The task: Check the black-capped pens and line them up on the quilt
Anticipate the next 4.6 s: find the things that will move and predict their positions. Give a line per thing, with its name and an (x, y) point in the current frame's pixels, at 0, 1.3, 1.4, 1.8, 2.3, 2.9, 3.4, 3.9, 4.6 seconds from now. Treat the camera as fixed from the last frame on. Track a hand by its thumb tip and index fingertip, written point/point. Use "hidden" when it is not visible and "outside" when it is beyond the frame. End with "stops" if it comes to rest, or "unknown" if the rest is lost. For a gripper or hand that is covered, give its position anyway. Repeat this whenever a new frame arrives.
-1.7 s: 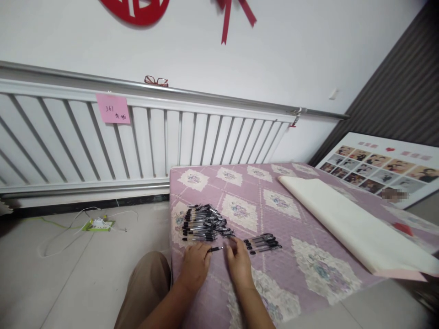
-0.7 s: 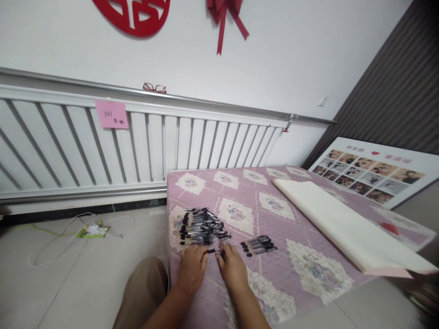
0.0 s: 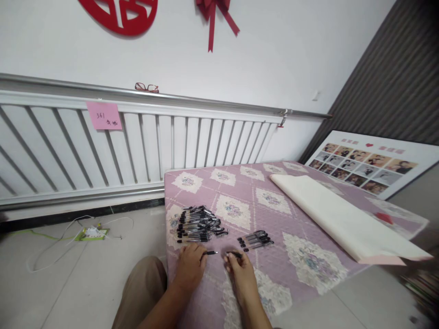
clear pen with black grip: (204, 253) (211, 257) (212, 257) (211, 260) (224, 261) (262, 255) (261, 252) stops
clear and black pen cap: (235, 254) (226, 258) (226, 258) (224, 261) (239, 262) (273, 254) (272, 249) stops
left hand: (205, 255)/(209, 254) (208, 258)/(211, 256) (208, 259)/(211, 259) (208, 261)/(211, 263) (208, 262)/(213, 258) (209, 260)/(213, 258) (209, 260)/(212, 259) (208, 259)/(212, 257) (201, 254)/(204, 241)
right hand: (228, 252)/(230, 253) (220, 257)/(220, 256) (220, 256)/(219, 257) (219, 258)/(217, 260) (233, 257)/(233, 253) (276, 246)/(276, 245) (276, 248)/(276, 244) (257, 240)/(252, 239) (222, 243)/(222, 247)

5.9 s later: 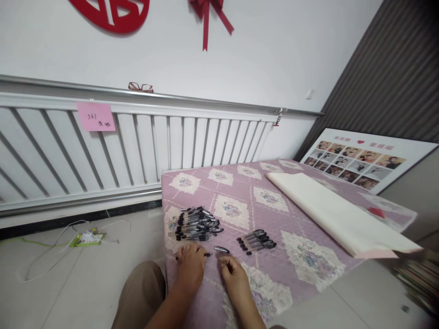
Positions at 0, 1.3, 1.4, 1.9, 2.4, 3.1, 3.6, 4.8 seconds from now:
left hand: (203, 255)/(206, 254) (208, 263)/(214, 261) (208, 262)/(213, 262) (207, 263)/(213, 261) (202, 261)/(206, 259) (205, 264)/(209, 264) stops
right hand: (223, 263)/(219, 261) (218, 264)/(217, 262) (218, 264)/(216, 262) (216, 266)/(214, 264) (217, 264)/(216, 264) (216, 265)/(217, 270) (216, 264)/(215, 260) (216, 263)/(217, 272)

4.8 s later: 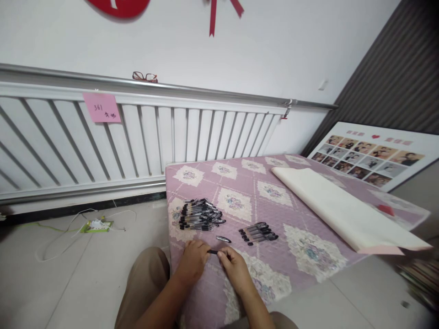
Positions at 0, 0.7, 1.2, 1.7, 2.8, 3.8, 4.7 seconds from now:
clear pen with black grip: (202, 249) (200, 247) (199, 245) (201, 247) (208, 251) (260, 258) (266, 251)
clear and black pen cap: (224, 239) (224, 239) (231, 243) (226, 247) (221, 255) (271, 255) hidden
left hand: (207, 252)/(212, 251) (204, 246)/(209, 243) (202, 245)/(208, 241) (204, 247)/(210, 246) (210, 253)/(211, 255) stops
right hand: (219, 251)/(220, 260) (227, 245)/(225, 238) (232, 246)/(229, 239) (230, 249)/(226, 244) (222, 255)/(215, 252) (278, 260)/(268, 251) (254, 254)/(271, 240)

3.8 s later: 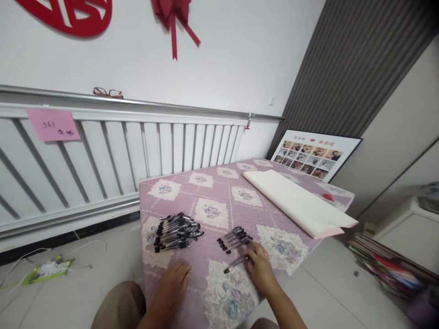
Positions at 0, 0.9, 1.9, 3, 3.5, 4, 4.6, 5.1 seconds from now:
clear pen with black grip: (237, 262) (241, 254) (243, 247) (240, 245) stops
clear and black pen cap: (246, 257) hidden (252, 240) (247, 239) stops
left hand: (188, 272)/(192, 269) (191, 274)/(192, 270) (188, 269)/(193, 270) (180, 250)/(182, 251) (177, 252)/(179, 253) (177, 252)/(178, 253) (180, 252)/(182, 253) (181, 253)/(183, 255)
right hand: (252, 260)/(243, 253) (231, 260)/(245, 242) (238, 249)/(247, 240) (210, 253)/(210, 252) (191, 245)/(188, 245) (192, 245)/(189, 246) (192, 251)/(191, 251) (190, 253)/(189, 254)

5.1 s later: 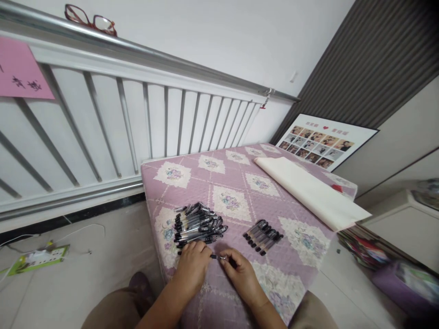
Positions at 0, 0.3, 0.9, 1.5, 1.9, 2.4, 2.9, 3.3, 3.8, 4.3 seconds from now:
left hand: (209, 256)/(210, 257) (212, 256)/(213, 258) (213, 257)/(213, 260) (214, 258)/(214, 259) (214, 257)/(214, 259) (211, 255)/(212, 253) (211, 257)/(211, 257) (209, 255)/(210, 256) (209, 255)/(210, 256) (203, 250)/(206, 248)
right hand: (222, 258)/(220, 258) (222, 260)/(221, 260) (222, 259)/(221, 262) (221, 259)/(221, 262) (222, 259)/(221, 266) (227, 254)/(225, 259) (226, 255)/(225, 260) (225, 255)/(226, 263) (227, 255)/(225, 258) (228, 246)/(224, 242)

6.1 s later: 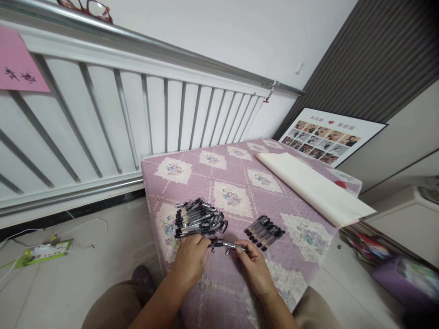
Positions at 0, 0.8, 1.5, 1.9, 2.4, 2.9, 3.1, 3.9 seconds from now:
clear pen with black grip: (204, 244) (212, 254) (230, 264) (278, 259) (281, 247) stops
clear and black pen cap: (237, 248) (231, 255) (244, 257) (295, 255) (293, 240) (289, 239) (286, 238) (285, 238)
left hand: (208, 247)/(212, 244) (214, 256)/(216, 257) (226, 269)/(228, 261) (224, 267)/(226, 263) (223, 265)/(226, 262) (222, 265)/(225, 262) (222, 264)/(225, 261) (203, 246)/(204, 248)
right hand: (236, 246)/(233, 246) (230, 254)/(227, 256) (242, 255)/(240, 250) (293, 247)/(290, 242) (289, 236)/(286, 233) (285, 236)/(281, 232) (283, 234)/(281, 232) (222, 255)/(219, 258)

